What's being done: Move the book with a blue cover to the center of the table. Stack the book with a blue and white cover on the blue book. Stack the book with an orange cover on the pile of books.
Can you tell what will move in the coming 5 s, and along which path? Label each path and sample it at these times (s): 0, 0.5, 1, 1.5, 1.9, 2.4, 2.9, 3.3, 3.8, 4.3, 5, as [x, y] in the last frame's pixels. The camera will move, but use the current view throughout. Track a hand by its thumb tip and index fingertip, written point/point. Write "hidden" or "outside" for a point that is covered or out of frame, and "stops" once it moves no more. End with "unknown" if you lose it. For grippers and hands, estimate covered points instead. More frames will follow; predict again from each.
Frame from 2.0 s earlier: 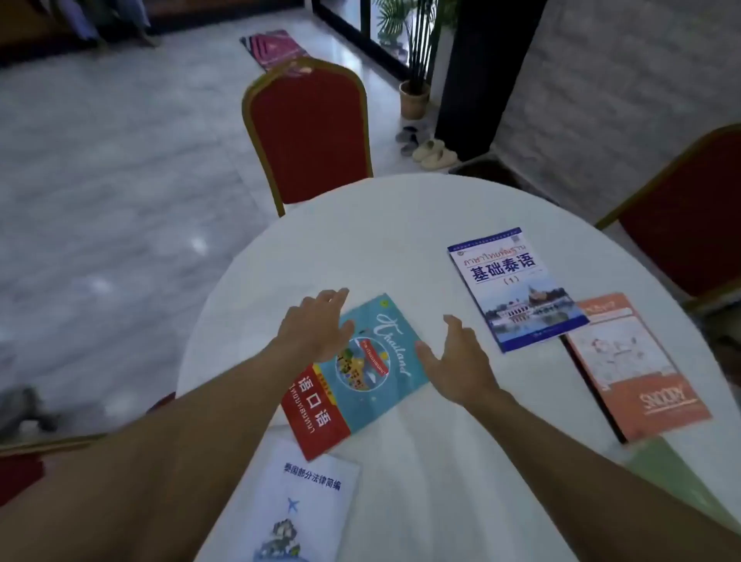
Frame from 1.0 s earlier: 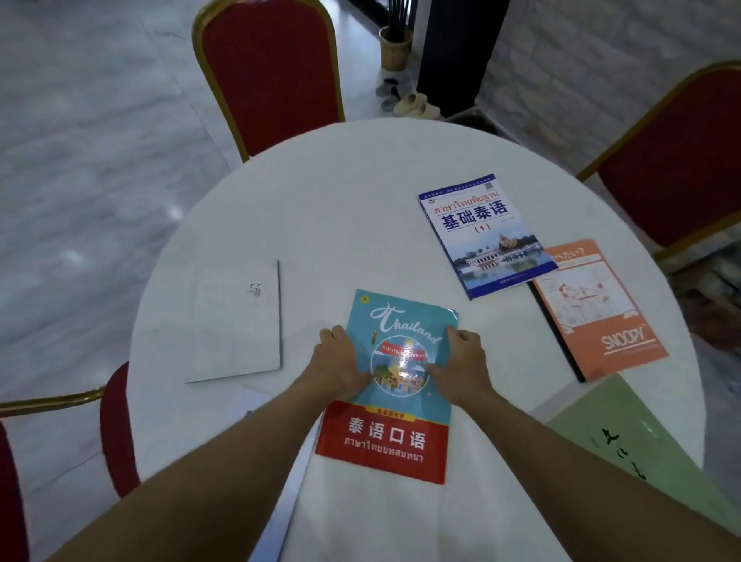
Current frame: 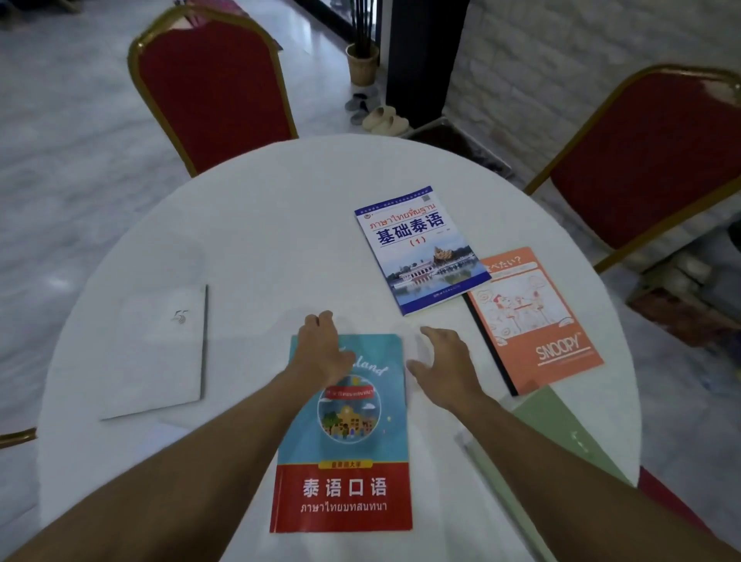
blue and white Thai textbook: [420, 248] [421, 250] [424, 250] [422, 263] [382, 339] [348, 418] [342, 428] [343, 431] [347, 409] stops
orange Snoopy notebook: [531, 320] [531, 320] [531, 320] [531, 320] [531, 320] [531, 320] [531, 320] [531, 320] [531, 320] [531, 320] [527, 304]
left hand: [351, 352]/[330, 316] [411, 295]/[382, 289] [425, 291]/[380, 282] [402, 289]/[392, 275] [341, 376]/[335, 346] [317, 462]/[298, 430] [305, 450]/[291, 413] [304, 448]/[288, 403] [335, 415]/[312, 356] [484, 368]/[464, 339] [516, 323]/[494, 305]
right hand: [407, 357]/[423, 323] [457, 313]/[496, 287] [456, 314]/[494, 288] [462, 286]/[457, 302] [407, 373]/[409, 356] [385, 455]/[387, 401] [391, 475]/[394, 408] [386, 474]/[398, 409] [400, 429]/[410, 401] [545, 372]/[559, 351] [525, 353]/[558, 331]

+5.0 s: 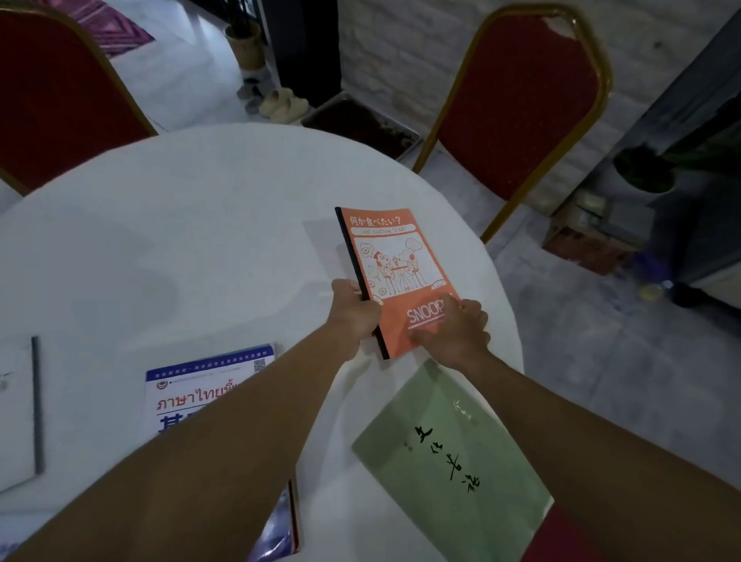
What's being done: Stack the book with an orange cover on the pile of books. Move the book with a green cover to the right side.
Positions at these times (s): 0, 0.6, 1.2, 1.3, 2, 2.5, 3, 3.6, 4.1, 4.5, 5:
orange Snoopy notebook: [399, 279] [279, 325] [220, 439] [221, 443] [225, 456] [237, 456] [208, 472] stops
green book with calligraphy: [454, 458] [454, 458] [454, 458] [454, 458] [454, 458] [454, 458] [454, 458] [454, 458] [448, 470] [385, 426] [379, 416]
left hand: [387, 303]/[364, 289] [232, 343]/[228, 326] [164, 455]/[147, 432] [167, 469]/[149, 438] [180, 483]/[158, 446] [191, 484]/[156, 439] [158, 504]/[122, 460] [316, 435]/[303, 407] [363, 450]/[343, 416] [323, 417]/[302, 386] [298, 394]/[275, 359]
right hand: [405, 331]/[438, 299] [306, 359]/[329, 321] [270, 474]/[276, 422] [272, 478]/[276, 407] [270, 473]/[272, 415] [271, 458]/[281, 407] [239, 472]/[251, 419] [371, 396]/[377, 368] [434, 413]/[448, 391] [381, 370]/[406, 359] [370, 363]/[390, 347]

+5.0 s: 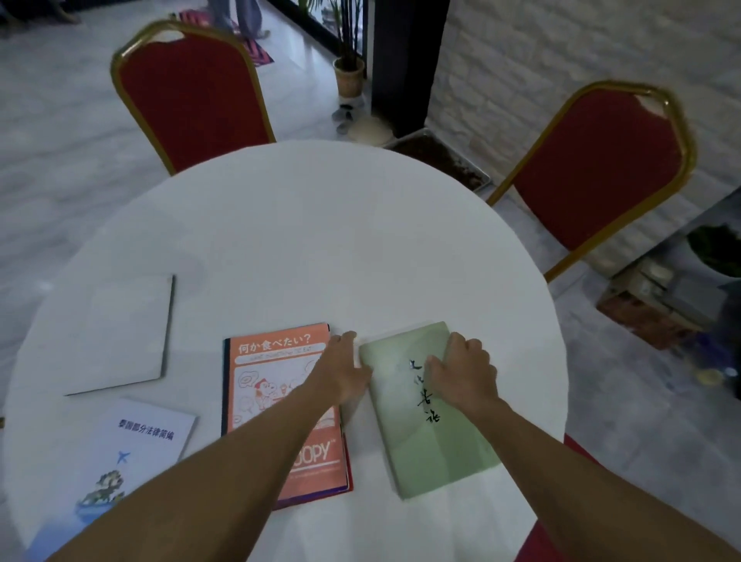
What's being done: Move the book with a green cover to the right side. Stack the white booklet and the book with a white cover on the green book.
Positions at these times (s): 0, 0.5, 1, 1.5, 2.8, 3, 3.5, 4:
green book with calligraphy: [428, 407] [431, 387] stops
plain white booklet: [123, 333] [123, 333] [123, 333] [125, 331] [246, 288] [319, 289] [430, 388] [426, 400]
white and light blue book with airplane picture: [112, 483] [112, 483] [112, 483] [93, 470] [126, 436] [181, 411] [287, 424] [283, 429]
left hand: [369, 367]/[353, 335] [215, 377]/[199, 344] [128, 445]/[115, 396] [116, 437]/[79, 402] [108, 374]/[109, 338] [169, 341]/[169, 312] [266, 359]/[264, 338] [261, 367]/[254, 346]
right hand: [433, 356]/[451, 349] [288, 341]/[319, 310] [161, 361]/[191, 331] [133, 360]/[175, 329] [268, 311]/[278, 286] [347, 312]/[352, 291] [461, 394]/[464, 378] [416, 407]/[472, 367]

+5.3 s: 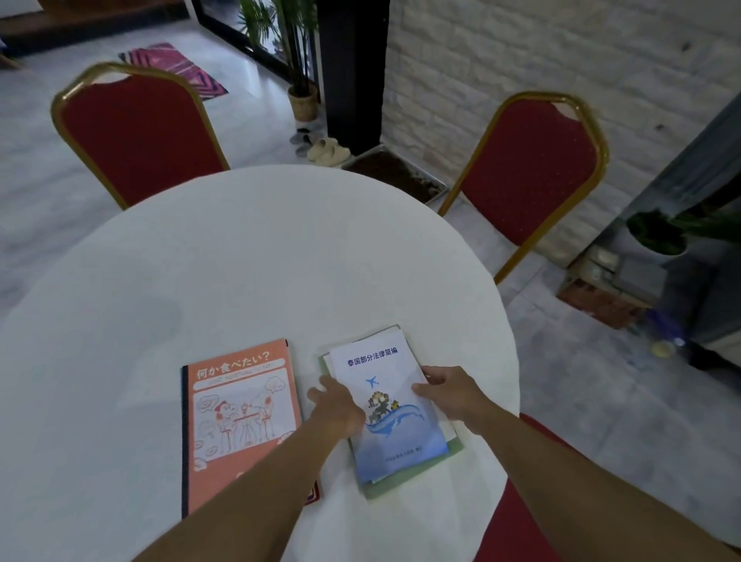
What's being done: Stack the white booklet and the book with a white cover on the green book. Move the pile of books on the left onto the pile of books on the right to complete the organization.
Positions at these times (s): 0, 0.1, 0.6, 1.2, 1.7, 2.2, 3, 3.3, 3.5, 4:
orange Snoopy notebook: [245, 423] [245, 423] [245, 423] [245, 423] [245, 432] [248, 437] [188, 361] stops
green book with calligraphy: [391, 417] [390, 416] [378, 415] [373, 410] stops
left hand: [354, 418]/[319, 373] [357, 420]/[320, 376] [340, 411]/[326, 375] [231, 407]/[216, 384] [202, 431]/[180, 420] [204, 430]/[198, 423] [143, 369]/[132, 335] [149, 374]/[130, 347] stops
right hand: [413, 388]/[409, 375] [412, 388]/[409, 374] [405, 403]/[410, 400] [322, 381]/[336, 348] [265, 419]/[293, 392] [265, 435]/[296, 399] [229, 357]/[240, 321] [233, 355]/[246, 320] stops

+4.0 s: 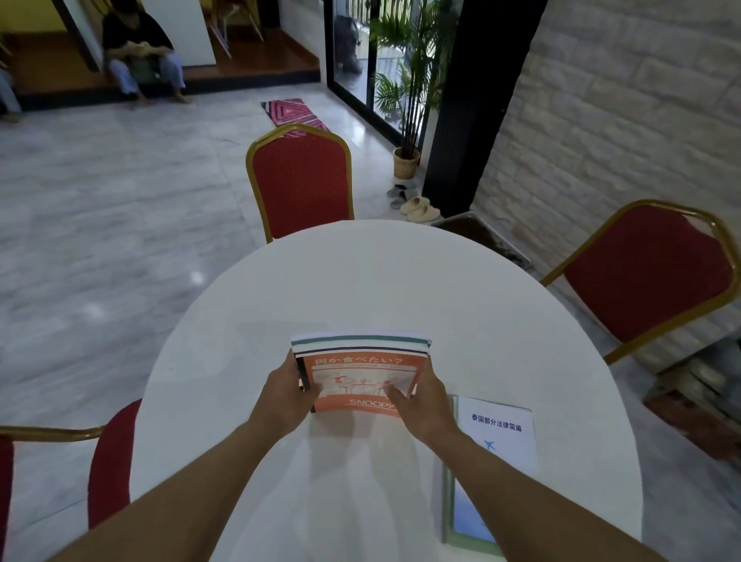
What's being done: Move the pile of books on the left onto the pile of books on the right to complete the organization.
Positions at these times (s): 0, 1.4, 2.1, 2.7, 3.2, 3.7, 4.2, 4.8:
orange Snoopy notebook: [360, 381] [328, 419] [323, 452] stops
green book with calligraphy: [490, 475] [490, 475] [490, 475] [490, 475] [494, 476] [484, 415] [483, 361] [487, 360]
white and light blue book with airplane picture: [497, 469] [497, 469] [497, 469] [497, 469] [497, 470] [487, 419] [479, 404] [479, 405]
left hand: [316, 386]/[317, 358] [295, 404]/[289, 395] [293, 436]/[282, 429] [359, 427]/[351, 405] [465, 453]/[445, 443] [460, 395]/[438, 380] [446, 396]/[442, 357] [441, 392]/[446, 357]
right hand: [387, 387]/[402, 363] [357, 418]/[374, 398] [349, 451]/[370, 435] [443, 429]/[453, 415] [505, 473]/[521, 468] [491, 419]/[513, 398] [495, 411]/[518, 377] [501, 413]/[521, 381]

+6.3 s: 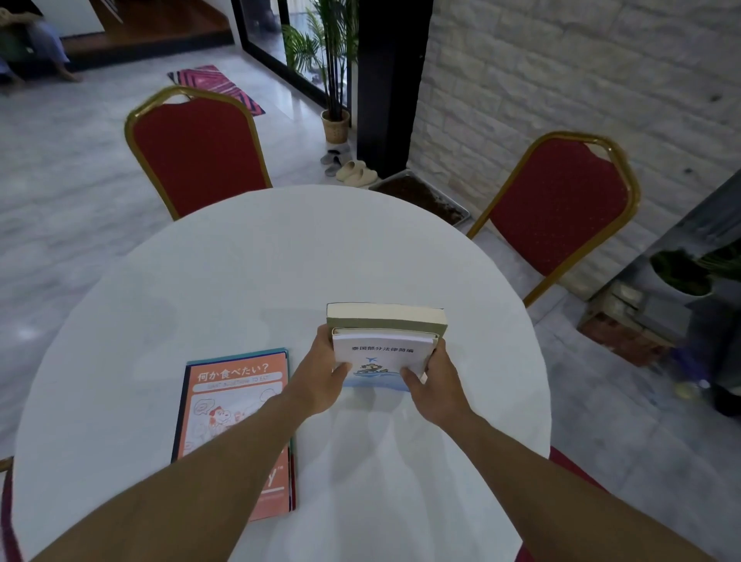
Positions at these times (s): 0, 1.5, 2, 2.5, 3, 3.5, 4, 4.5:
orange Snoopy notebook: [234, 435] [234, 435] [234, 435] [234, 435] [265, 350] [299, 298] stops
green book with calligraphy: [386, 319] [386, 421] stops
white and light blue book with airplane picture: [380, 363] [384, 426] stops
left hand: [347, 361]/[345, 326] [291, 386]/[278, 369] [203, 418]/[181, 403] [208, 437]/[183, 417] [239, 343]/[230, 333] [272, 293]/[269, 286] [272, 294]/[267, 286] [287, 319]/[278, 308]
right hand: [404, 370]/[417, 339] [364, 384]/[391, 356] [272, 414]/[308, 377] [257, 428]/[275, 413] [299, 337]/[305, 321] [329, 292]/[334, 286] [326, 293]/[346, 285] [357, 313]/[376, 301]

